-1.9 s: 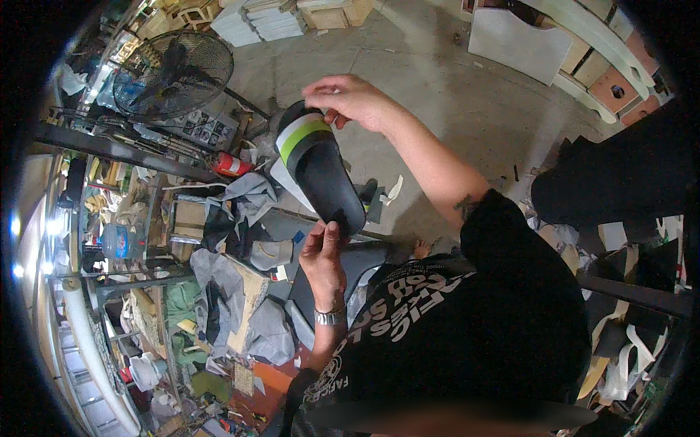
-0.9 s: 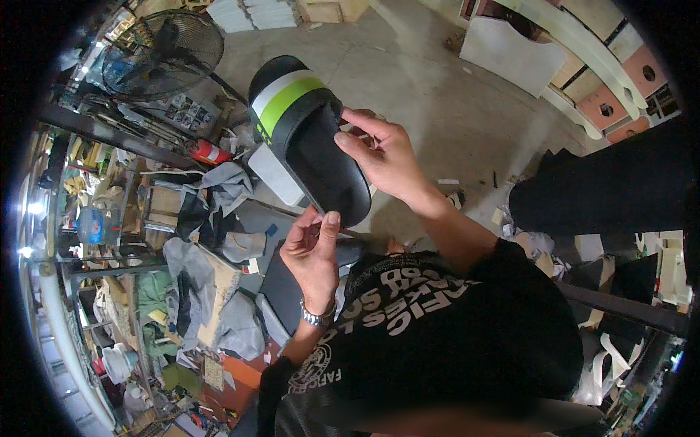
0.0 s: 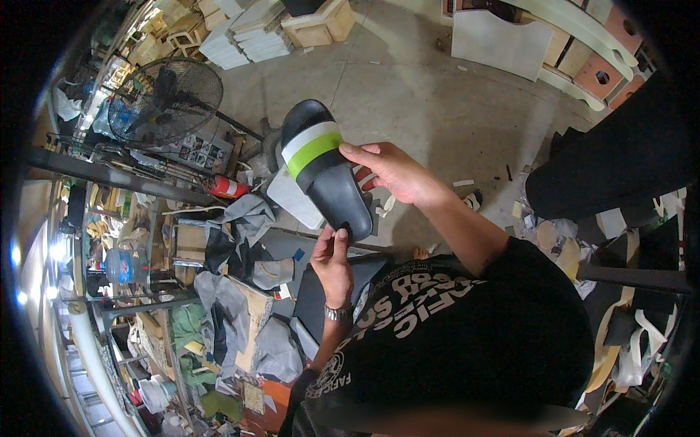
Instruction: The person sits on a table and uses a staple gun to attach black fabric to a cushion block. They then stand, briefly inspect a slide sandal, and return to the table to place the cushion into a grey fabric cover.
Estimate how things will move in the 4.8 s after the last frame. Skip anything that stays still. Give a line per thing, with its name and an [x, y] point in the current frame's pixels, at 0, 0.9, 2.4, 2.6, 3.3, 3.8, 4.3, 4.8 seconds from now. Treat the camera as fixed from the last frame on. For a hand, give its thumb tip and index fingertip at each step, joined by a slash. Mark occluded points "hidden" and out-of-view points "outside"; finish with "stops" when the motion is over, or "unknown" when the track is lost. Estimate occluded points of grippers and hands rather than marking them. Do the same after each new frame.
black slide sandal with green and white stripes: [325, 169] [340, 183] [326, 173] [334, 173] [334, 169] stops
left hand: [340, 232]/[338, 222] [351, 231]/[350, 225] [345, 228]/[345, 220] [349, 228]/[348, 220] [351, 225]/[348, 217] stops
right hand: [345, 148]/[339, 165] [355, 176]/[352, 179] [355, 151]/[346, 158] [349, 155]/[348, 158] [350, 153]/[351, 153] [356, 151]/[356, 150] [359, 152]/[359, 150] [362, 152]/[358, 151]

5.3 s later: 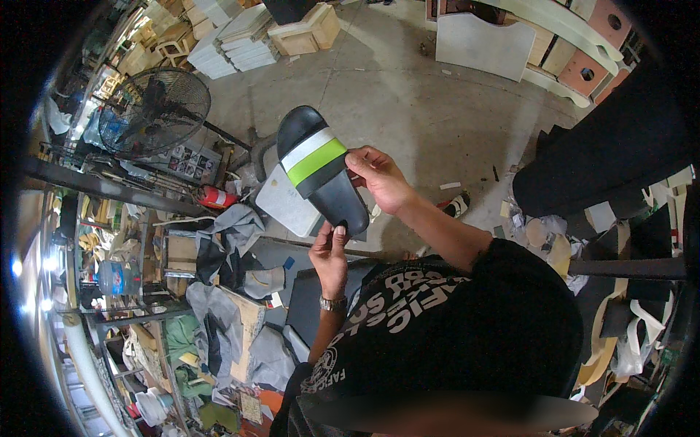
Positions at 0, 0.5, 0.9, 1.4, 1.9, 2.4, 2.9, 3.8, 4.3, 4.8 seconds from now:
black slide sandal with green and white stripes: [320, 172] [323, 170] [322, 174] [316, 181] [341, 200] [325, 174] [318, 176] [324, 180] [375, 254] [374, 229]
left hand: [340, 229]/[337, 217] [342, 228]/[339, 218] [331, 228]/[342, 224] [335, 239]/[345, 223] [320, 246]/[333, 244] [331, 236]/[348, 235] [337, 237]/[351, 226] [337, 236]/[350, 234] [378, 277]/[374, 270] [354, 285]/[352, 287]
right hand: [351, 157]/[344, 159] [350, 157]/[345, 157] [344, 168]/[341, 146] [335, 200]/[328, 166] [371, 201]/[328, 183] [362, 193]/[355, 158] [347, 224]/[341, 199] [353, 205]/[350, 182] [457, 228]/[456, 212] [513, 275]/[517, 270]

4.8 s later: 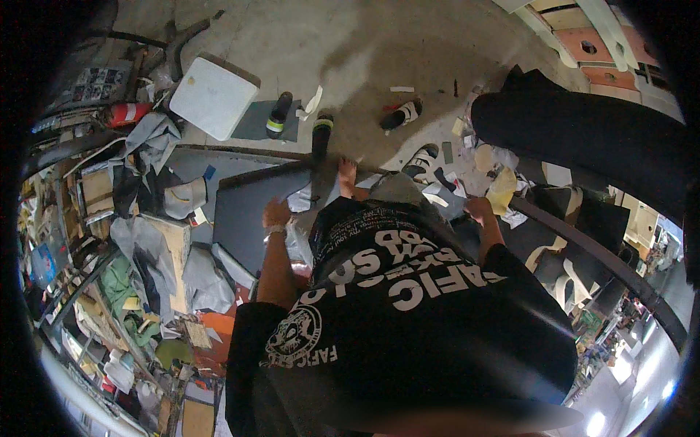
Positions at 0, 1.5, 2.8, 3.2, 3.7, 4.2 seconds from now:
left hand: [284, 202]/[282, 202] [274, 231]/[268, 227] [299, 252]/[291, 250] [262, 225]/[264, 228] [176, 137]/[174, 135] [235, 172]/[234, 165]
right hand: [461, 206]/[464, 201] [439, 148]/[438, 151] [326, 60]/[331, 60] [332, 40]/[336, 41] [392, 83]/[402, 86] [378, 37]/[382, 40]

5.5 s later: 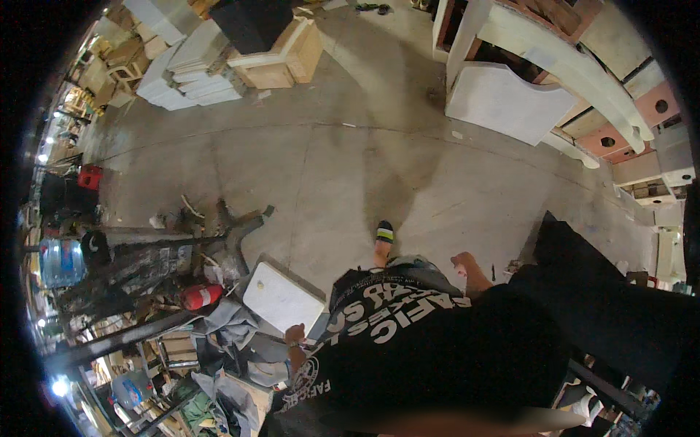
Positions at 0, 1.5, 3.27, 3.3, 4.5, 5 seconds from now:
black upholstered cushion block: [253, 23] [253, 23] [259, 21] [260, 22] [267, 14] [252, 24]
left hand: [307, 332]/[303, 326] [267, 145]/[264, 147] [213, 14]/[207, 26] [214, 13]/[208, 25] [230, 15]/[220, 19] [344, 116]/[345, 128]
right hand: [455, 270]/[454, 267] [403, 93]/[406, 100] outside outside outside outside

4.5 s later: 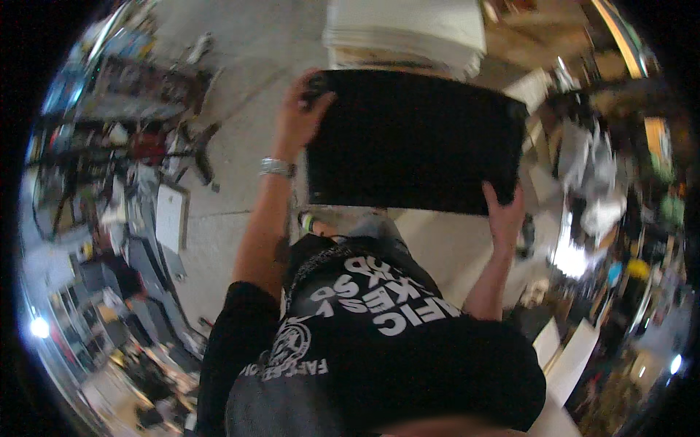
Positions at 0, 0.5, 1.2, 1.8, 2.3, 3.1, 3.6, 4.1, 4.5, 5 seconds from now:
black upholstered cushion block: [411, 142] [399, 106] [304, 115] [225, 147] [156, 220] [133, 243] [127, 233] [114, 238] [105, 237] [97, 224]
left hand: [331, 96]/[319, 73] [254, 285]/[249, 283] [260, 307]/[262, 306] [249, 363]/[256, 365] [227, 371]/[234, 372] [173, 353]/[177, 354] [170, 348]/[175, 349] [149, 340]/[154, 342] [113, 308]/[116, 309] [115, 297]/[118, 300]
right hand: [488, 181]/[508, 172] [481, 120]/[504, 126] [278, 91]/[302, 79] [183, 110]/[194, 100] [134, 215]/[135, 209] [115, 235]/[114, 229] [112, 228]/[111, 222] [102, 238]/[102, 233] [98, 245]/[98, 241] [90, 228]/[90, 226]

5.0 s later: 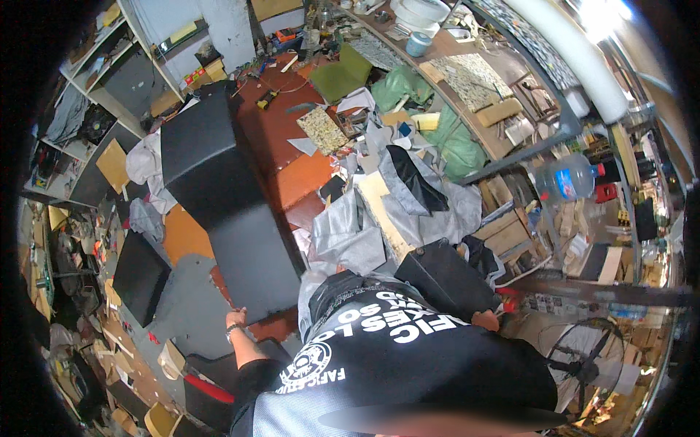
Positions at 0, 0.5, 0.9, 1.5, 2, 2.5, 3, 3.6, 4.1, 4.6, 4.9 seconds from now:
black upholstered cushion block: [446, 280] [427, 162] [366, 68] [264, 68] [243, 105] [215, 97] stops
left hand: [246, 309]/[242, 313] [238, 247]/[234, 254] [206, 175]/[194, 199] [293, 168]/[296, 179] [351, 128]/[360, 141] [356, 99]/[362, 110] [338, 75]/[341, 84] [334, 71]/[341, 79] [350, 53]/[360, 58] [337, 30]/[349, 32] [341, 34]/[353, 36]
right hand: [480, 313]/[486, 317] [462, 177]/[474, 179] [394, 52]/[405, 50] [277, 38]/[280, 35] [245, 62]/[245, 61] [234, 67]/[239, 67] [285, 40]/[286, 43] [277, 47]/[279, 50] [285, 52]/[281, 58] [280, 66]/[281, 70] [280, 61]/[279, 68]

